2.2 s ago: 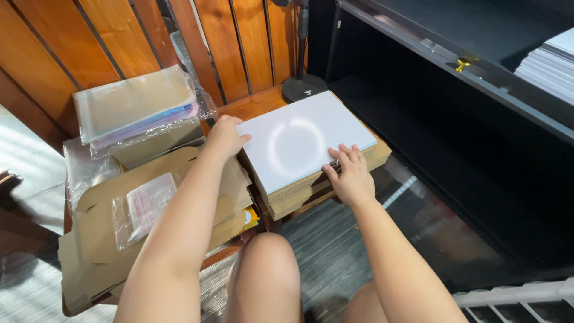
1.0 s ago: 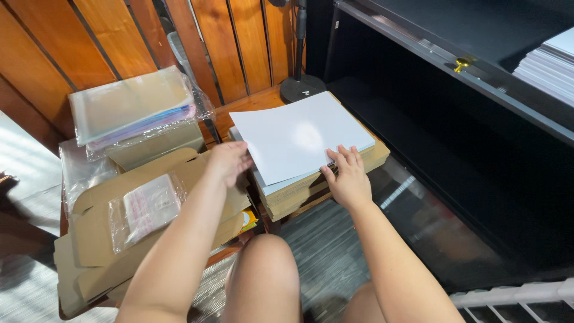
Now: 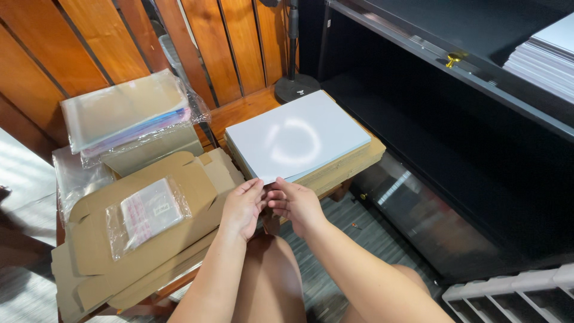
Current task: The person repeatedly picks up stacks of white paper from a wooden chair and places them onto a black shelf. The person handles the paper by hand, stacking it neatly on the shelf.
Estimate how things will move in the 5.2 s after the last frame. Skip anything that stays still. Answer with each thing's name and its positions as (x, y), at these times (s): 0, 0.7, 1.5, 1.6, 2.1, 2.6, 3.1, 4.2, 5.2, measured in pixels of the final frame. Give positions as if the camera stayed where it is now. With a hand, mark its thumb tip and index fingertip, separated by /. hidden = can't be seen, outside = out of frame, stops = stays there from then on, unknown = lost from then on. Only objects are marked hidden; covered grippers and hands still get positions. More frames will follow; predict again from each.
white glossy paper sheet: (298, 136) (296, 138) (312, 146) (316, 146) (326, 142) (330, 142) (330, 141) (327, 129) outside
left hand: (263, 179)/(263, 179) (260, 179)/(252, 175) (255, 174)/(241, 172) (257, 176)/(244, 172) (287, 185)/(279, 181) (298, 189)/(284, 178) (300, 187)/(287, 173) (287, 170)/(277, 151) (498, 14)/outside
right hand: (276, 178)/(273, 186) (268, 186)/(267, 194) (342, 200)/(342, 205) (349, 198)/(349, 203) (375, 186)/(374, 183) (379, 178)/(383, 173) (378, 179)/(382, 169) (375, 170)/(379, 157) outside

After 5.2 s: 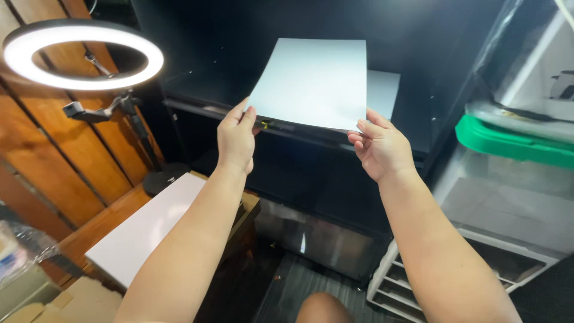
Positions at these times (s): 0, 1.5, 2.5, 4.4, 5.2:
white glossy paper sheet: (314, 83) (356, 87) (355, 91) (299, 104) (299, 104)
left hand: (251, 106)/(251, 97) (301, 94)/(303, 92) (300, 98)/(301, 96) (123, 286)/(122, 278) (101, 306)/(101, 297)
right hand: (361, 123)/(365, 112) (384, 108)/(393, 106) (384, 112)/(390, 109) unknown

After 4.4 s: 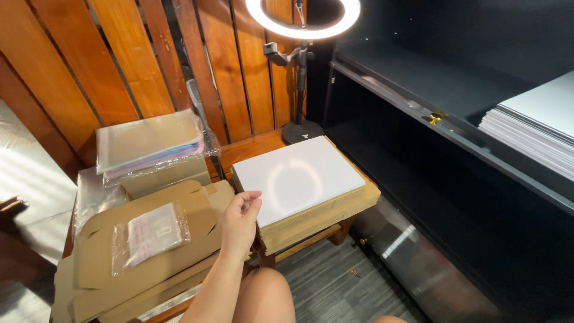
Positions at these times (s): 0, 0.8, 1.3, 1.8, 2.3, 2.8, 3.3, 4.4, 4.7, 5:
left hand: (258, 202)/(259, 195) (240, 208)/(241, 201) (237, 202)/(241, 198) (246, 174)/(242, 170) (242, 175)/(231, 164) (240, 176)/(234, 164) (236, 164)/(231, 157) (260, 190)/(259, 185) (259, 193)/(258, 187) (258, 198)/(256, 193)

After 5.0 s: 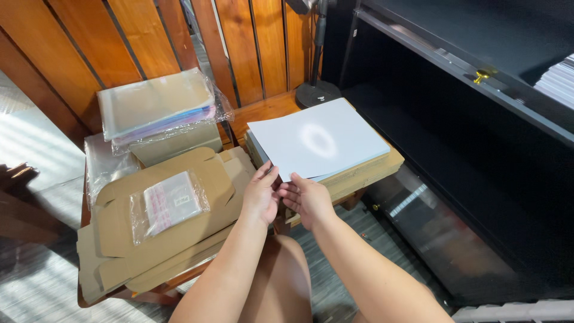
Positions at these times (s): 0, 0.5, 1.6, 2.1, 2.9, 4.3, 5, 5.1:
white glossy paper sheet: (317, 139) (318, 144) (345, 151) (350, 151) (348, 151) (518, 52) outside outside
left hand: (277, 167)/(274, 161) (273, 166)/(266, 159) (300, 184)/(296, 175) (320, 192)/(309, 182) (312, 184)/(300, 172) (425, 81)/(419, 60) outside outside
right hand: (290, 173)/(288, 182) (298, 184)/(295, 194) (392, 194)/(389, 197) (403, 190)/(400, 191) (390, 189)/(394, 184) outside outside outside

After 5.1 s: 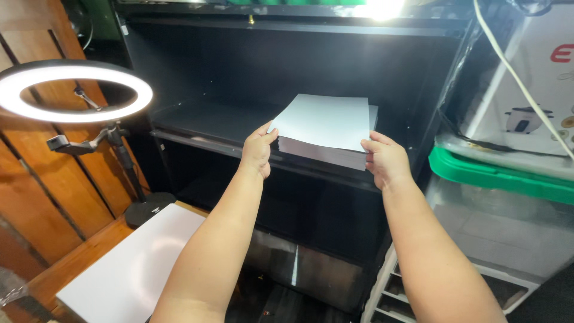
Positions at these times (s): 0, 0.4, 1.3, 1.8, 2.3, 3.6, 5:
white glossy paper sheet: (325, 121) (339, 113) (340, 120) (339, 118) (339, 118) (341, 119) (247, 154)
left hand: (278, 129)/(276, 120) (288, 123)/(285, 114) (289, 125)/(286, 121) (290, 127)/(287, 124) (290, 127)/(288, 124) (288, 131)/(284, 126) outside/(137, 312)
right hand: (359, 141)/(368, 134) (364, 138)/(372, 130) (363, 141)/(370, 135) (361, 142)/(368, 137) (361, 141)/(369, 138) (366, 149)/(366, 144) (191, 290)/(186, 274)

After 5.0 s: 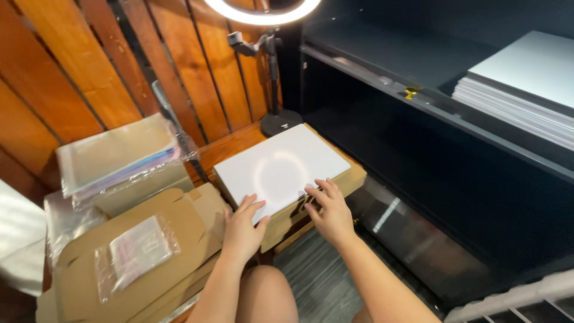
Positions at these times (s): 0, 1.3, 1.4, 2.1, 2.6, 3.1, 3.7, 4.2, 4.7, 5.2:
white glossy paper sheet: (282, 170) (279, 168) (279, 168) (277, 168) (278, 171) (281, 174) (306, 176) (313, 174) (317, 172) (323, 148)
left hand: (268, 217)/(265, 204) (267, 215)/(263, 208) (266, 215)/(263, 210) (259, 210)/(235, 198) (232, 196)/(227, 197) (233, 196)/(224, 201) (250, 199)/(242, 195) (277, 208)/(268, 201) (282, 205)/(273, 197) (277, 185)/(276, 162)
right hand: (308, 205)/(308, 191) (302, 209)/(303, 195) (297, 208)/(297, 204) (265, 205)/(262, 212) (264, 208)/(268, 215) (285, 217)/(289, 221) (346, 210)/(348, 209) (358, 204)/(361, 201) (361, 203)/(363, 196) (375, 189)/(373, 177)

